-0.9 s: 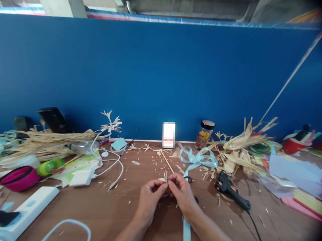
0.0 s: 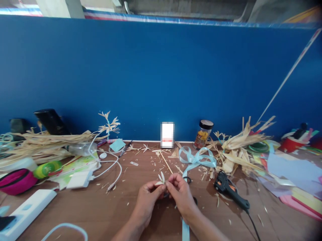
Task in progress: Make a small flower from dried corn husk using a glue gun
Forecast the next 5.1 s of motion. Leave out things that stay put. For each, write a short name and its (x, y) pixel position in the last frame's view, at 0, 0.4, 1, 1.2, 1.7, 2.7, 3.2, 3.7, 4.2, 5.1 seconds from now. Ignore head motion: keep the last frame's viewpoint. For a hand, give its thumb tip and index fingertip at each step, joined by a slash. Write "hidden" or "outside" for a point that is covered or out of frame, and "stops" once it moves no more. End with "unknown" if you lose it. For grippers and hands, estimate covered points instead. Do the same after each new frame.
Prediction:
right hand: (166, 181)/(170, 183) (166, 182)/(169, 184) (168, 182)/(169, 184) (168, 180)/(167, 180) (169, 180)/(167, 181) (169, 180)/(169, 183) (170, 179)/(169, 181) (169, 179)/(168, 178) (172, 179)/(170, 178) (194, 195)/(190, 193)

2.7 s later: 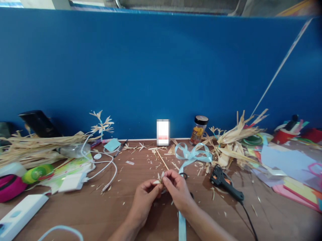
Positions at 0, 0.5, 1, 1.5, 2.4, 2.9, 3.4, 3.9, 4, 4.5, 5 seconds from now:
small corn husk flower: (159, 179) (159, 177) (158, 176) (156, 175) (155, 175) (155, 175) (156, 176) (156, 175) (156, 175) (154, 174) (149, 171)
black hot glue gun: (223, 182) (223, 182) (223, 182) (223, 182) (223, 182) (222, 182) (222, 181) (221, 181) (222, 181) (229, 173) (185, 171)
left hand: (163, 185)/(162, 187) (163, 184)/(164, 188) (160, 183)/(161, 186) (159, 182)/(160, 184) (158, 181)/(159, 182) (159, 181)/(159, 182) (158, 182)/(159, 183) (159, 182)/(159, 182) (159, 182)/(158, 182) (158, 180)/(159, 183) (153, 178)/(154, 181)
right hand: (164, 177)/(164, 180) (165, 176)/(164, 178) (164, 176)/(163, 176) (167, 176)/(165, 176) (190, 190)/(186, 189) (230, 192)/(225, 184) (230, 191)/(228, 185) (229, 190)/(227, 184) (230, 189)/(226, 182) (232, 186)/(230, 176) (186, 180)/(185, 184)

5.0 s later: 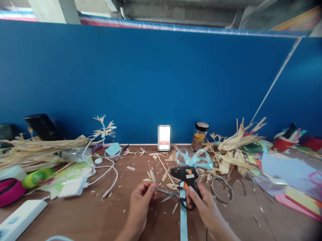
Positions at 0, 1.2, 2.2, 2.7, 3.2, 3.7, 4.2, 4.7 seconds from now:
small corn husk flower: (150, 177) (139, 174) (153, 177) (156, 179) (156, 179) (157, 181) (156, 180) (154, 180)
black hot glue gun: (187, 177) (201, 173) (182, 181) (187, 183) (224, 193) (240, 200) (177, 188) (181, 190)
left hand: (155, 184)/(155, 188) (147, 180)/(146, 180) (157, 185)/(157, 189) (160, 187)/(160, 192) (161, 188)/(160, 190) (161, 188)/(161, 193) (159, 187)/(160, 193) (158, 186)/(158, 193)
right hand: (188, 187)/(187, 191) (200, 182)/(200, 185) (184, 189)/(182, 195) (188, 194)/(182, 195) (234, 207)/(227, 190) (250, 216)/(242, 196) (181, 197)/(179, 211) (187, 198)/(183, 213)

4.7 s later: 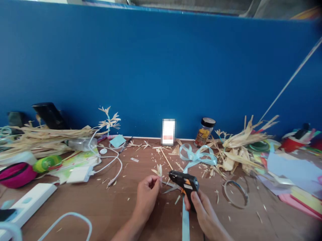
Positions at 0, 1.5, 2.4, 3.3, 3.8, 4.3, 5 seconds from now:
right hand: (191, 191)/(187, 205) (187, 196)/(185, 209) stops

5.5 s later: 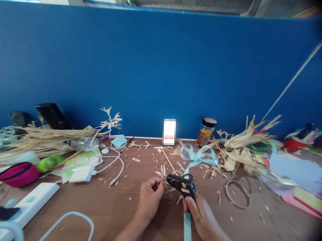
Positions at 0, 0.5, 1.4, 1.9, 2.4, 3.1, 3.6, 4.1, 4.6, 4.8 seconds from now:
small corn husk flower: (162, 173) (162, 173) (161, 172) (156, 169) (155, 169) (155, 168) (156, 170) stops
black hot glue gun: (183, 185) (183, 186) (189, 182) (242, 191) (249, 201) stops
small corn husk petal: hidden hidden hidden hidden hidden hidden (168, 168) (164, 172) (171, 173) (168, 176)
left hand: (165, 180)/(166, 187) (165, 180)/(166, 187) (164, 179)/(165, 184) (161, 177)/(161, 180) (160, 176)/(160, 178) (159, 176)/(160, 178) (159, 176)/(161, 179) (162, 178)/(165, 180) stops
right hand: (188, 196)/(187, 210) (188, 196)/(187, 210) (194, 192)/(190, 200) (247, 202)/(247, 192) (207, 198)/(195, 189) (182, 175)/(178, 177) (171, 173)/(169, 173) (164, 176)/(165, 177) (167, 177)/(171, 178) (165, 180)/(168, 178)

